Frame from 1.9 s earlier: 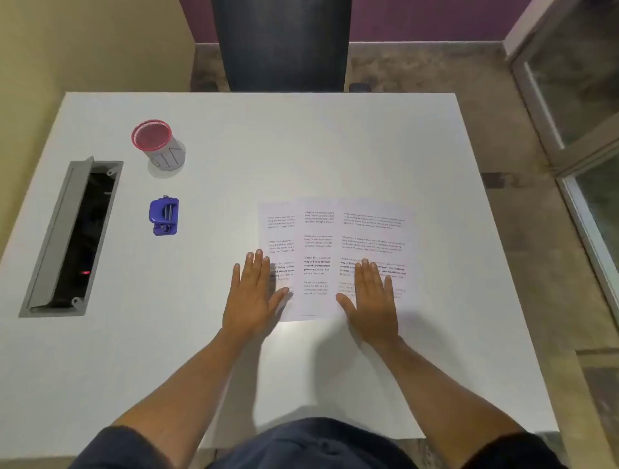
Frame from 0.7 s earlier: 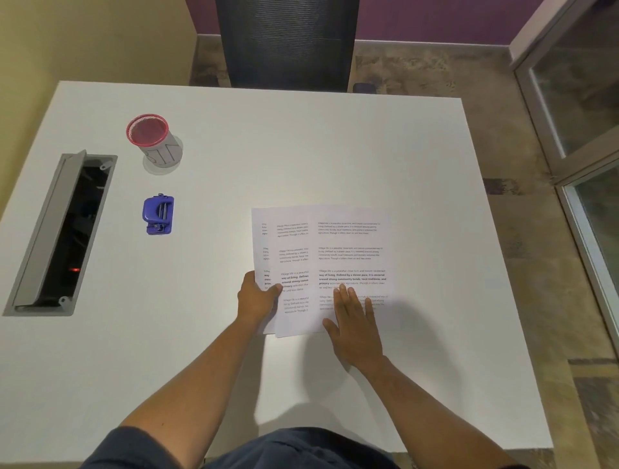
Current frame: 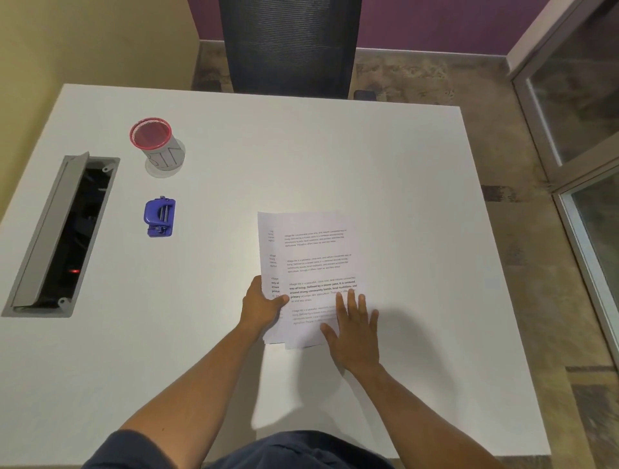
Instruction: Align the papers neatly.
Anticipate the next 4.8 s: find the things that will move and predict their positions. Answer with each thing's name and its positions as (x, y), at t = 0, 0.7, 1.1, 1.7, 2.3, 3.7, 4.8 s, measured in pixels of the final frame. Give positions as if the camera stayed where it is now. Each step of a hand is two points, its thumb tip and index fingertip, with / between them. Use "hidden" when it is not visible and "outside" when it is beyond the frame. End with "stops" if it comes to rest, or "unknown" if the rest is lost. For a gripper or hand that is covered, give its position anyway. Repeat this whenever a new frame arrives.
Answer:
stack of printed white papers: (311, 278) (310, 287) (317, 302) (318, 259) (324, 276) (327, 254) (319, 270)
left hand: (289, 297)/(275, 281) (283, 311)/(274, 286) (283, 328)/(279, 293) (267, 285)/(258, 266) (281, 276)/(270, 256) (284, 270)/(278, 251) (256, 280)/(247, 264)
right hand: (325, 322)/(342, 294) (354, 307)/(355, 300) (356, 312)/(349, 297) (356, 274)/(356, 259) (357, 282)/(361, 269) (371, 310)/(393, 284) (378, 290)/(379, 276)

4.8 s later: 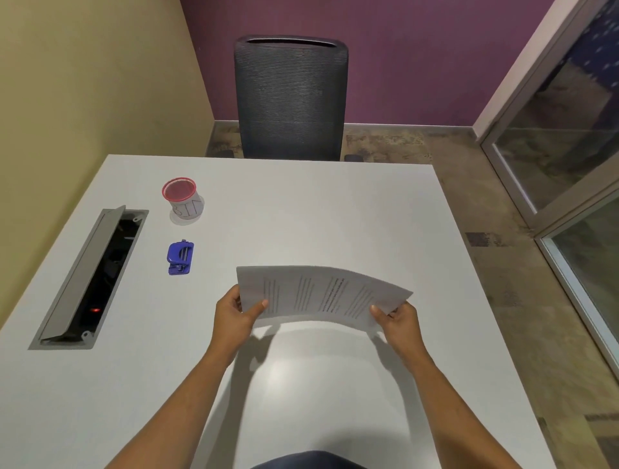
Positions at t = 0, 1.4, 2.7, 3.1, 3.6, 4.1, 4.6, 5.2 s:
stack of printed white papers: (320, 294) (329, 282) (325, 294) (325, 291) (328, 289) (321, 283) (330, 286) (316, 299)
left hand: (266, 301)/(259, 287) (290, 285)/(282, 244) (288, 296)/(283, 280) (289, 292)/(286, 276) (290, 281)/(288, 270) (289, 288)/(289, 273) (254, 290)/(245, 279) (264, 304)/(258, 298)
right hand: (372, 309)/(372, 298) (383, 277)/(366, 268) (358, 304)/(357, 289) (358, 302)/(356, 288) (372, 314)/(397, 295) (366, 321)/(369, 302) (387, 302)/(386, 292) (368, 314)/(366, 300)

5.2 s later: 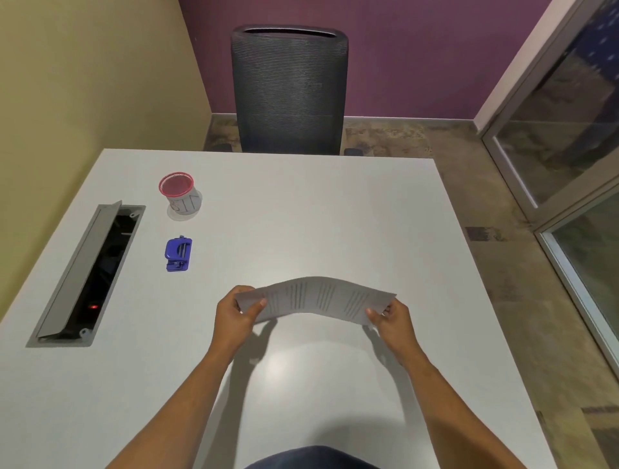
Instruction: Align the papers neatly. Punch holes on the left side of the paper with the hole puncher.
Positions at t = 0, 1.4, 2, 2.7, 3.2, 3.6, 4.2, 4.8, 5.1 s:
stack of printed white papers: (316, 296) (334, 308) (315, 312) (314, 311) (313, 310) (314, 309) (320, 314) (328, 310) (323, 310)
blue hole puncher: (178, 253) (178, 253) (178, 253) (178, 253) (179, 253) (202, 258) (259, 302) (268, 304) (269, 303)
left hand: (264, 301)/(257, 296) (275, 327)/(271, 320) (271, 329)/(273, 326) (202, 269)/(205, 268) (171, 247)/(171, 252) (195, 254)/(196, 261) (252, 298)/(253, 306) (263, 295)/(257, 297) (265, 298)/(262, 297)
right hand: (368, 311)/(367, 297) (359, 310)/(361, 298) (341, 307)/(343, 299) (340, 301)/(340, 299) (340, 303)/(341, 301) (340, 301)/(341, 300) (346, 306)/(347, 300) (354, 304)/(355, 299) (348, 303)/(350, 296)

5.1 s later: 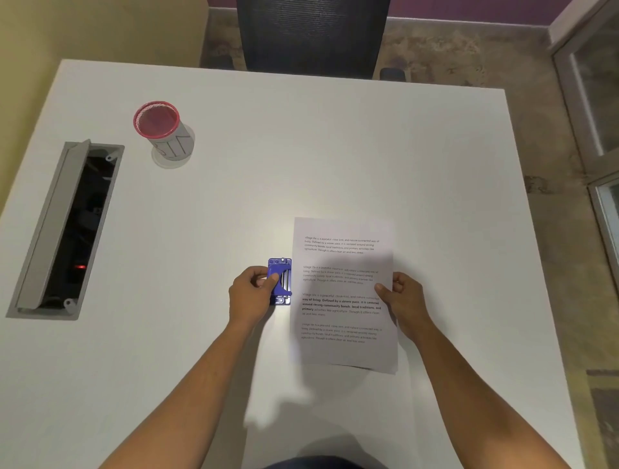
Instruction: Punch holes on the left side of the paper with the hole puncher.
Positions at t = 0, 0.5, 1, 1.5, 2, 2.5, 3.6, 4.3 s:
stack of printed white papers: (343, 292) (344, 292) (341, 294) (330, 285) stops
left hand: (274, 276)/(271, 275) (274, 276)/(272, 277) (273, 277)/(272, 276) (276, 276)/(273, 276) (277, 276)/(272, 275) (278, 276)/(274, 275) (271, 248)/(270, 258) (267, 249)/(261, 230)
right hand: (374, 287)/(377, 278) (375, 288)/(378, 281) (372, 289)/(374, 282) (365, 281)/(366, 274) (365, 279)/(367, 273) (366, 280)/(367, 276) (365, 277)/(367, 270) (365, 277)/(367, 268)

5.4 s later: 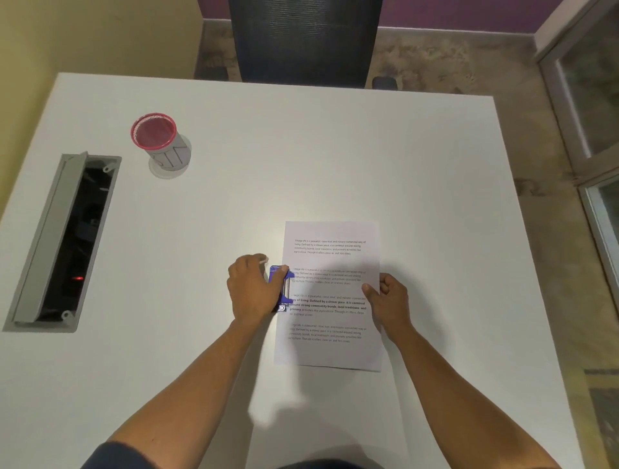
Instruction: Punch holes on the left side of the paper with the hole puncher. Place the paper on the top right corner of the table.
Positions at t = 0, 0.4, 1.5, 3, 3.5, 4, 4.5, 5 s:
stack of printed white papers: (330, 292) (342, 296) (393, 310) (469, 153) (462, 146) (465, 143) stops
left hand: (281, 267)/(265, 262) (280, 281)/(277, 277) (355, 301)/(354, 285) (448, 148)/(436, 133) (441, 139)/(431, 133) (440, 138)/(431, 138) (434, 190)/(423, 184) (373, 260)/(364, 252)
right hand: (364, 287)/(365, 281) (375, 290)/(377, 285) (439, 316)/(442, 308) (502, 164)/(506, 160) (499, 155)/(503, 150) (513, 149)/(508, 152) (479, 207)/(481, 204) (435, 271)/(442, 257)

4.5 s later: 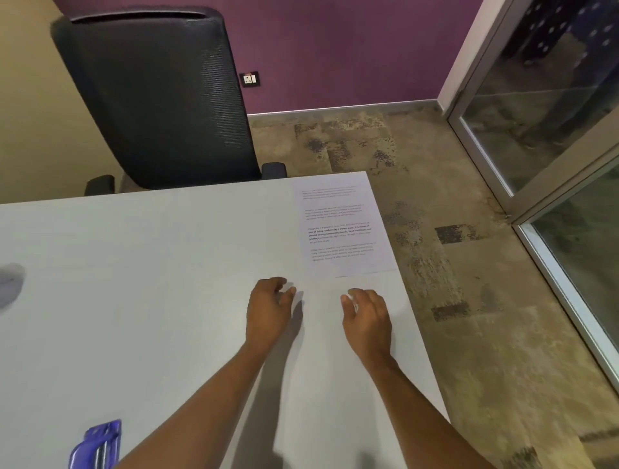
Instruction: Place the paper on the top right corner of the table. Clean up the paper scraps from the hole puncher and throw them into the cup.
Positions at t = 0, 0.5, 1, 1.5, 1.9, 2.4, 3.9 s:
blue hole puncher: (96, 450) (96, 450) (97, 462) (109, 453) outside outside outside
left hand: (291, 289)/(284, 282) (189, 412)/(186, 398) outside outside/(79, 465) outside outside outside
right hand: (345, 301)/(351, 295) (279, 409)/(295, 380) outside/(181, 459) outside outside/(187, 468) outside/(187, 467) outside/(188, 467)

